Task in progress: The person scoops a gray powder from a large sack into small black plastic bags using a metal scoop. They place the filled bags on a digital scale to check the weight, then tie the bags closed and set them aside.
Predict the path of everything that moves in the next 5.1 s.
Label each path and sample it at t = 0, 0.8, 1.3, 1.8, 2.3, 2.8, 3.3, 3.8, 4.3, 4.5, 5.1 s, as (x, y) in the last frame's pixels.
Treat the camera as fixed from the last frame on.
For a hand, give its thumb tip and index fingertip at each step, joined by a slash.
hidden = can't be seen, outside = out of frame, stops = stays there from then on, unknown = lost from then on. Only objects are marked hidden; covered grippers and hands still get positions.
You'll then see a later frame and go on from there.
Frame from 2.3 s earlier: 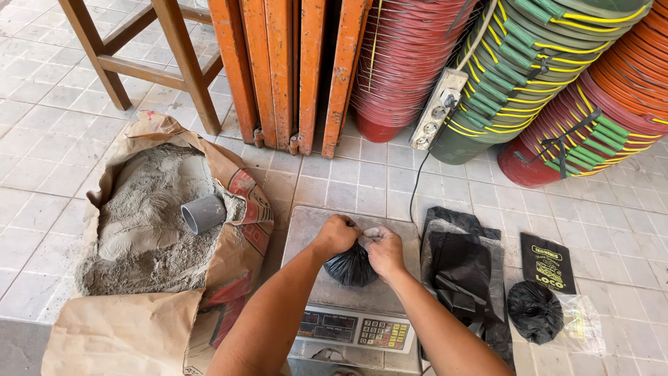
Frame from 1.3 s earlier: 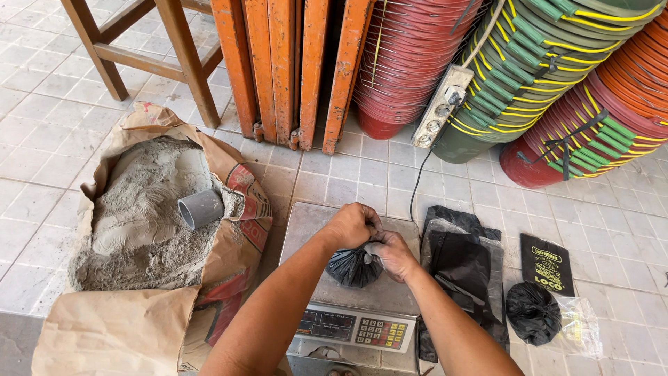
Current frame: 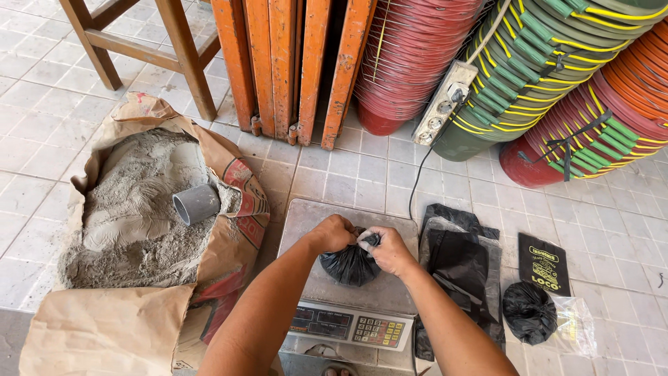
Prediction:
filled, knotted black plastic bag: (350, 264) (345, 263) (344, 265) (350, 264) (351, 263) (346, 264) (350, 266) (348, 259) (388, 277) (462, 278) (601, 358)
left hand: (357, 241)/(357, 237) (359, 234)/(358, 231) (352, 228)/(345, 233) (358, 225)/(348, 232) (356, 229)/(358, 231) (362, 236)/(354, 233) (360, 232)/(353, 235) (340, 208)/(338, 201) (313, 230)/(312, 222) (337, 224)/(335, 214) (390, 224)/(388, 215)
right hand: (360, 243)/(358, 237) (364, 250)/(363, 237) (367, 257)/(363, 250) (365, 254)/(364, 248) (369, 249)/(369, 240) (362, 249)/(360, 245) (365, 254)/(365, 253) (347, 265)/(352, 234) (389, 255)/(389, 247) (455, 264)/(456, 251) (605, 356)/(607, 359)

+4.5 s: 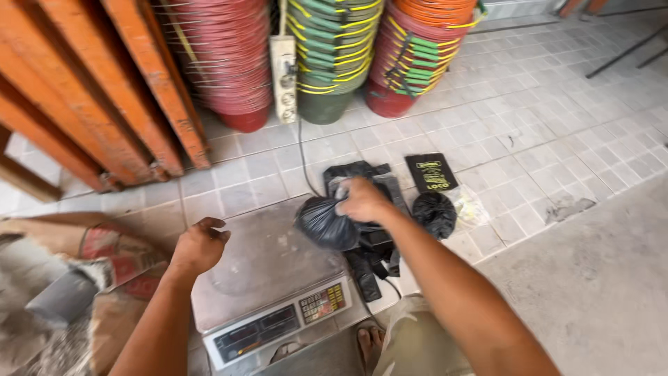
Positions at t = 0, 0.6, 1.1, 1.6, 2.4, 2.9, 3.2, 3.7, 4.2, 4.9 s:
filled, knotted black plastic bag: (328, 223) (475, 223) (460, 230) stops
open black plastic bag: (374, 238) (374, 238) (374, 238) (374, 238) (374, 238) (374, 238) (374, 238) (374, 238) (374, 238) (374, 200)
left hand: (228, 234)/(225, 226) (279, 207)/(275, 200) (418, 208)/(412, 204) (439, 212)/(431, 207) (433, 217)/(428, 212) (314, 202)/(308, 196) (162, 238)/(154, 230) (13, 348)/outside (205, 249)/(199, 240) (364, 217)/(360, 211)
right hand: (340, 212)/(338, 200) (485, 214)/(488, 216) (479, 226)/(478, 229) (477, 228)/(480, 227) (469, 218)/(477, 224) (347, 183)/(348, 181) (213, 212)/(216, 205) (120, 284)/(123, 269) (273, 224)/(275, 212) (377, 234)/(373, 236)

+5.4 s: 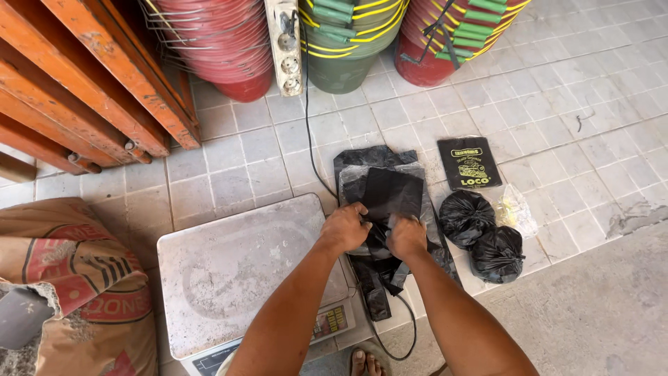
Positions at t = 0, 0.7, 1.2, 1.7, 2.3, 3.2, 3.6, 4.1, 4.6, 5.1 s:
open black plastic bag: (388, 209) (409, 227) (410, 231) (402, 225) (397, 208) (174, 241) outside outside outside outside
left hand: (366, 223)/(364, 213) (392, 222)/(389, 218) (385, 215)/(384, 213) (389, 213)/(389, 207) (367, 190)/(370, 188) (122, 316)/(116, 260) outside outside outside outside
right hand: (394, 232)/(393, 228) (404, 219)/(404, 209) (416, 220)/(420, 216) (410, 200)/(418, 200) (401, 240)/(412, 211) (157, 263)/(158, 249) outside outside outside outside

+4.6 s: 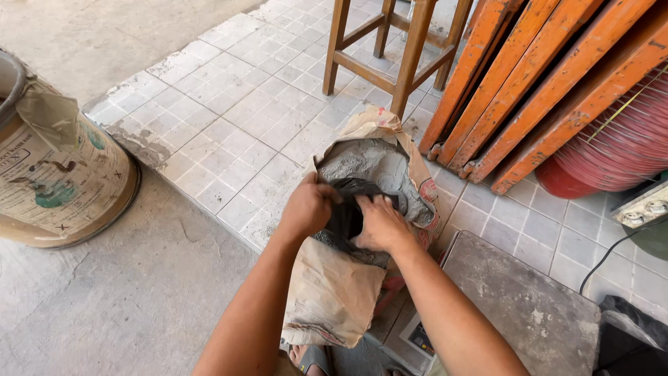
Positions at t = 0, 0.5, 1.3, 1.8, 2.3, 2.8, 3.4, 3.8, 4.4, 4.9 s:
open black plastic bag: (349, 212) (346, 215) (330, 172) (321, 149) (339, 152) (347, 162) (364, 163) (342, 174) (342, 174) (356, 184)
gray cylindrical scoop: hidden hidden hidden (353, 190) (321, 201) (346, 218) (370, 207) (357, 217) (365, 225) (406, 184)
left hand: (328, 197)/(340, 201) (309, 208)/(317, 203) (291, 177)/(290, 158) (293, 153)/(284, 132) (310, 158)/(304, 136) (320, 164)/(316, 141) (336, 175)/(331, 157) (318, 185)/(314, 166) (322, 185)/(317, 166) (337, 193)/(335, 171)
right hand: (354, 242)/(357, 199) (378, 174)/(377, 168) (373, 192)/(380, 170) (357, 204)/(358, 168) (327, 209)/(326, 194) (365, 229)/(344, 204) (366, 220)/(385, 206) (345, 225)/(365, 217) (373, 211)/(372, 208) (418, 170)/(416, 176)

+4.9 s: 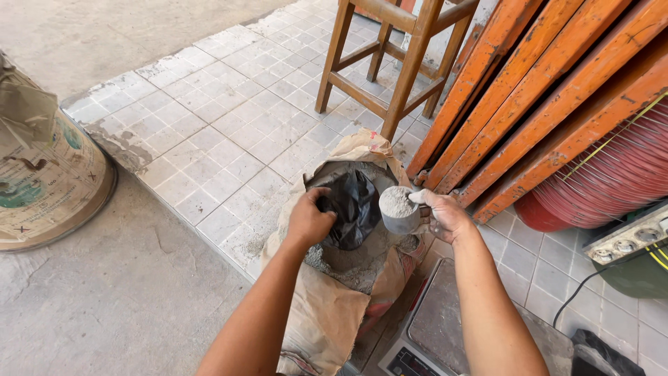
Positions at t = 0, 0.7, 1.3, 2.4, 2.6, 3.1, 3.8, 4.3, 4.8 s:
open black plastic bag: (351, 207) (327, 200) (335, 215) (322, 217) (322, 217) (323, 215) (309, 209) (310, 204) (331, 211)
gray cylindrical scoop: (400, 210) (341, 203) (408, 199) (361, 238) (360, 240) (375, 232) (331, 204) (331, 200) (377, 183)
left hand: (331, 214)/(330, 192) (320, 215)/(318, 187) (298, 212)/(300, 191) (293, 211)/(292, 187) (293, 211)/(293, 188) (305, 213)/(308, 189) (314, 213)/(313, 179) (310, 210)/(308, 179) (302, 204)/(302, 179)
right hand: (413, 197)/(410, 203) (339, 226)/(339, 192) (399, 205)/(426, 191) (355, 251)/(357, 236) (354, 251)/(356, 238) (387, 221)/(384, 220) (343, 190)/(339, 204) (331, 219)/(328, 191) (377, 187)/(401, 172)

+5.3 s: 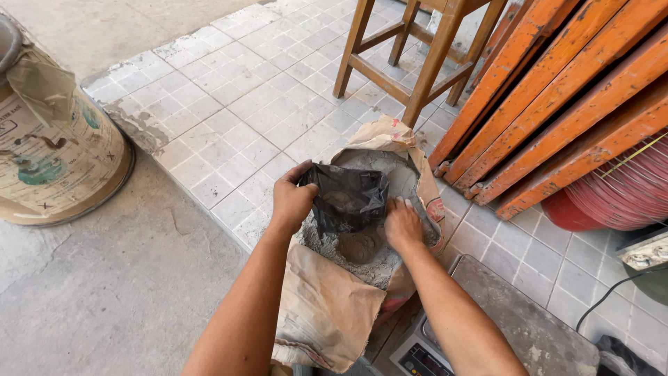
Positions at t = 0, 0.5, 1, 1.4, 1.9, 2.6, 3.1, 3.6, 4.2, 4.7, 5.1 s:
open black plastic bag: (348, 197) (345, 198) (344, 192) (349, 192) (332, 200) (340, 196) (345, 200) (346, 204) (365, 191) (381, 192) (483, 214)
gray cylindrical scoop: (397, 209) (369, 237) (380, 228) (391, 200) (350, 184) (373, 160) (375, 223) (371, 234) (365, 247) (365, 247) hidden
left hand: (313, 189)/(310, 161) (311, 190)/(310, 163) (313, 190)/(312, 161) (334, 205)/(339, 170) (326, 196)/(325, 162) (320, 194)/(318, 161) (320, 195)/(320, 161) (323, 198)/(323, 166) (339, 187)/(338, 156) (362, 182)/(359, 147) (468, 201)/(475, 164)
right hand: (389, 217)/(390, 203) (356, 242)/(367, 233) (390, 213)/(390, 213) (407, 185)/(407, 186) (339, 197)/(359, 171) (362, 176)/(394, 152) (376, 224)/(386, 200) (366, 213)/(374, 208) (403, 174)/(403, 181) (417, 177)/(415, 187) (529, 219)/(519, 225)

